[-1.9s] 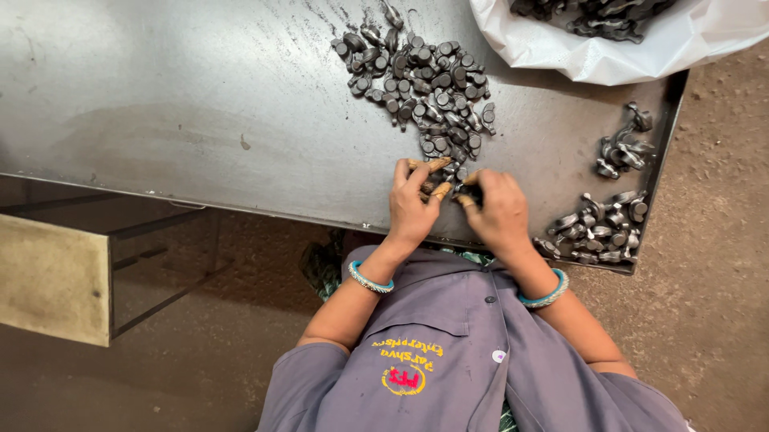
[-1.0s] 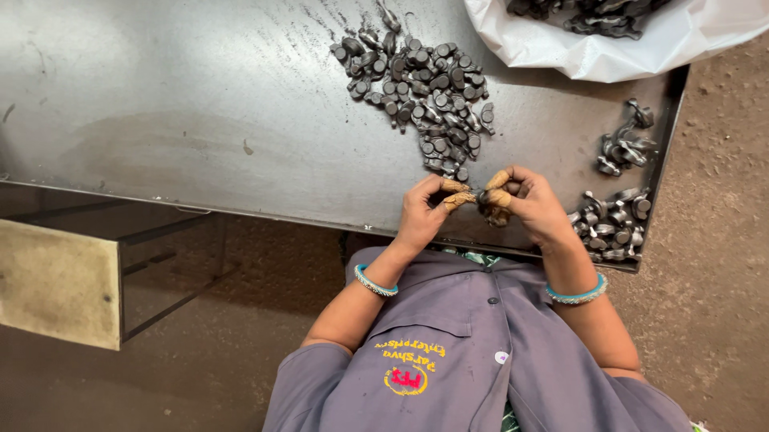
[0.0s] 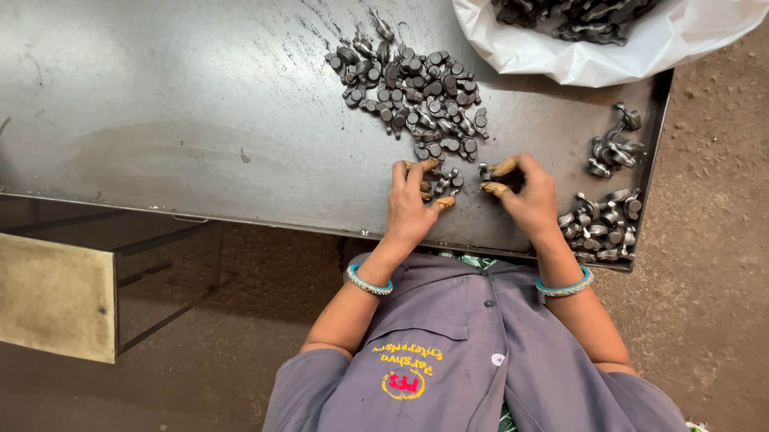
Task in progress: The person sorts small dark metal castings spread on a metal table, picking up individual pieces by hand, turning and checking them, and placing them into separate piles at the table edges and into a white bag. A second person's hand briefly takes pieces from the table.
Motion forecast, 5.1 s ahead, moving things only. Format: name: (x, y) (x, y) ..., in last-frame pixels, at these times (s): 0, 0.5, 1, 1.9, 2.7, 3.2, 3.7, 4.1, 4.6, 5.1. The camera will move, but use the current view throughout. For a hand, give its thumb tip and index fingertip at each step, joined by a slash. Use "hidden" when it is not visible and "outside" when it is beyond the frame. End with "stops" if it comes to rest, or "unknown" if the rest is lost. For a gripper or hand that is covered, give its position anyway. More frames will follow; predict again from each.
small dark metal casting: (484, 175) (489, 193) hidden hidden hidden hidden hidden hidden hidden hidden
small dark metal casting: hidden hidden (446, 177) (510, 198) hidden hidden hidden hidden hidden hidden
small dark metal casting: hidden hidden hidden hidden hidden hidden (470, 192) (497, 189) (499, 197) hidden
small dark metal casting: hidden hidden hidden hidden hidden hidden hidden (417, 139) (417, 139) (467, 177)
left hand: (444, 199)/(428, 165) (441, 198)/(432, 166) (428, 193)/(424, 164) (462, 202)/(461, 177) (449, 194)/(444, 166) (463, 204)/(463, 184) (432, 168)/(413, 123) (430, 147)/(416, 126) (414, 143)/(413, 131) (449, 171)/(455, 169)
right hand: (492, 185)/(501, 173) (501, 194)/(491, 181) (465, 198)/(452, 167) (523, 198)/(506, 187) (479, 181)/(482, 171) (489, 182)/(491, 177) (464, 204)/(479, 178) (515, 185)/(504, 176) (511, 196)/(509, 176) (481, 177)/(474, 164)

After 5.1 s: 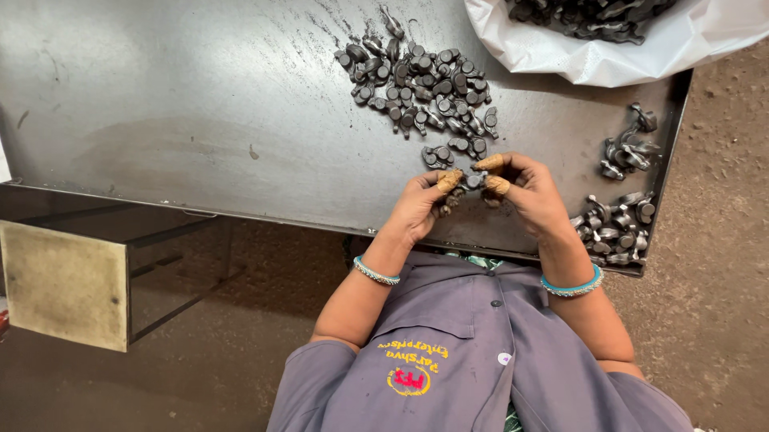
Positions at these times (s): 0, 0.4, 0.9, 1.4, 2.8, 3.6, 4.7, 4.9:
small dark metal casting: hidden hidden (449, 148) (492, 171) hidden hidden hidden hidden
small dark metal casting: hidden hidden hidden hidden (462, 166) (490, 189) hidden hidden
small dark metal casting: hidden hidden hidden hidden hidden (457, 177) (511, 182) (496, 197)
left hand: (456, 174)/(462, 172) (462, 180)/(462, 175) (433, 175)/(425, 140) (466, 195)/(456, 158) (438, 178)/(430, 153) (400, 142)/(381, 72) (445, 196)/(438, 154) (455, 204)/(449, 163)
right hand: (487, 181)/(480, 168) (496, 174)/(500, 171) (468, 154)/(452, 139) (506, 173)/(514, 155) (476, 175)/(465, 150) (505, 188)/(497, 171) (528, 193)/(519, 177) (507, 201)/(503, 183)

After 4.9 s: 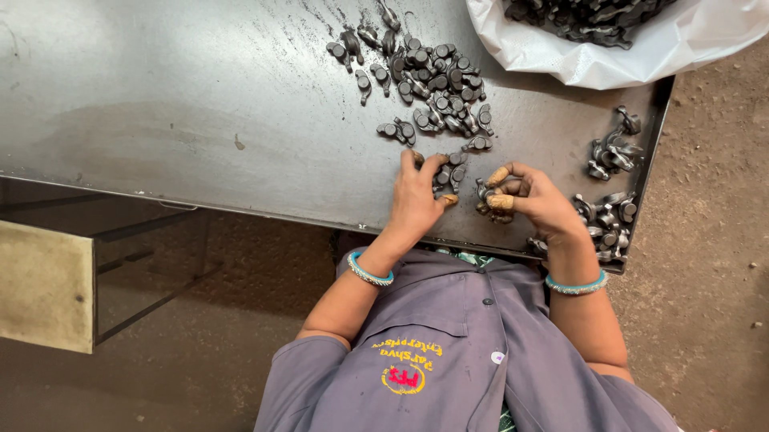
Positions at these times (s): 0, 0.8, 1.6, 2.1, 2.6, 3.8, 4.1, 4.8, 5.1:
small dark metal casting: (476, 144) (492, 172) (490, 180) hidden hidden hidden hidden hidden hidden
small dark metal casting: hidden (454, 157) (454, 157) (455, 154) (504, 159) hidden hidden hidden hidden
small dark metal casting: hidden hidden hidden hidden (458, 178) (482, 170) (477, 190) hidden hidden
small dark metal casting: hidden hidden hidden hidden hidden (441, 179) (441, 179) (453, 178) (480, 172)
left hand: (444, 198)/(440, 157) (449, 199)/(441, 160) (445, 198)/(441, 161) (443, 204)/(441, 172) (447, 200)/(446, 174) (433, 195)/(426, 158) (439, 193)/(432, 155) (447, 186)/(437, 151) (461, 189)/(459, 170)
right hand: (496, 195)/(492, 178) (503, 177)/(503, 158) (505, 187)/(500, 171) (457, 159)/(472, 135) (518, 158)/(507, 146) (489, 175)/(493, 160) (494, 186)/(491, 172) (473, 169)/(472, 147) (489, 178)/(486, 153)

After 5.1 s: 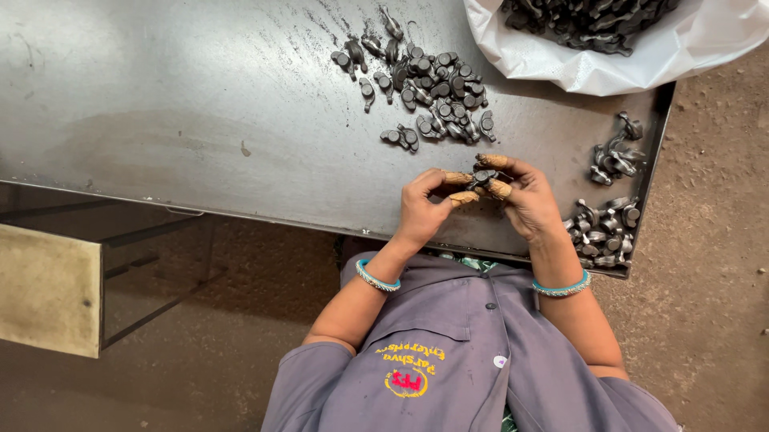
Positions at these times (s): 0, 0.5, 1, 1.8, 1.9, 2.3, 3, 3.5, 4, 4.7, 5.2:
small dark metal casting: hidden hidden (456, 188) (509, 175) (507, 175) hidden hidden hidden hidden hidden hidden
small dark metal casting: hidden hidden hidden hidden hidden hidden (477, 178) (510, 186) (553, 123) hidden hidden
small dark metal casting: hidden hidden hidden hidden hidden hidden (488, 152) (488, 152) (488, 152) (506, 160) (519, 142)
small dark metal casting: hidden hidden hidden (355, 70) (355, 70) (355, 70) (355, 70) (355, 70) (370, 58) (395, 95) hidden
left hand: (465, 196)/(463, 177) (454, 190)/(457, 179) (381, 126)/(361, 22) (404, 175)/(399, 106) (414, 179)/(405, 116) (460, 203)/(440, 151) (397, 97)/outside (410, 133)/(420, 56) (411, 122)/(377, 59) (400, 124)/(393, 81) (448, 167)/(412, 138)
right hand: (492, 184)/(488, 160) (486, 191)/(482, 184) (476, 184)/(472, 158) (522, 176)/(509, 164) (520, 178)/(505, 165) (533, 116)/(537, 90) (489, 179)/(477, 171) (525, 197)/(532, 179) (544, 141)/(550, 131) (514, 166)/(520, 150) (528, 143)/(534, 126)

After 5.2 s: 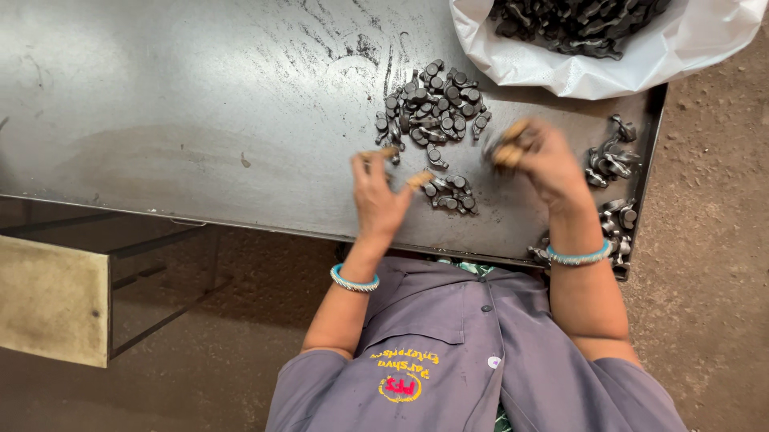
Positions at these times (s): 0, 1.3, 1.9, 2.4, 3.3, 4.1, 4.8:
small dark metal casting: (479, 124) (508, 143) hidden hidden hidden hidden hidden
small dark metal casting: hidden (473, 200) (478, 201) (489, 189) hidden hidden hidden
left hand: (425, 176)/(390, 149) (444, 206)/(432, 171) (444, 203)/(435, 169) (475, 212)/(472, 184) (501, 111)/(503, 80) (440, 189)/(435, 168) (436, 202)/(432, 165)
right hand: (503, 151)/(509, 134) (517, 154)/(523, 131) (495, 190)/(496, 170) (508, 188)/(510, 175) (468, 219)/(488, 188) (505, 208)/(500, 191) (482, 174)/(500, 153)

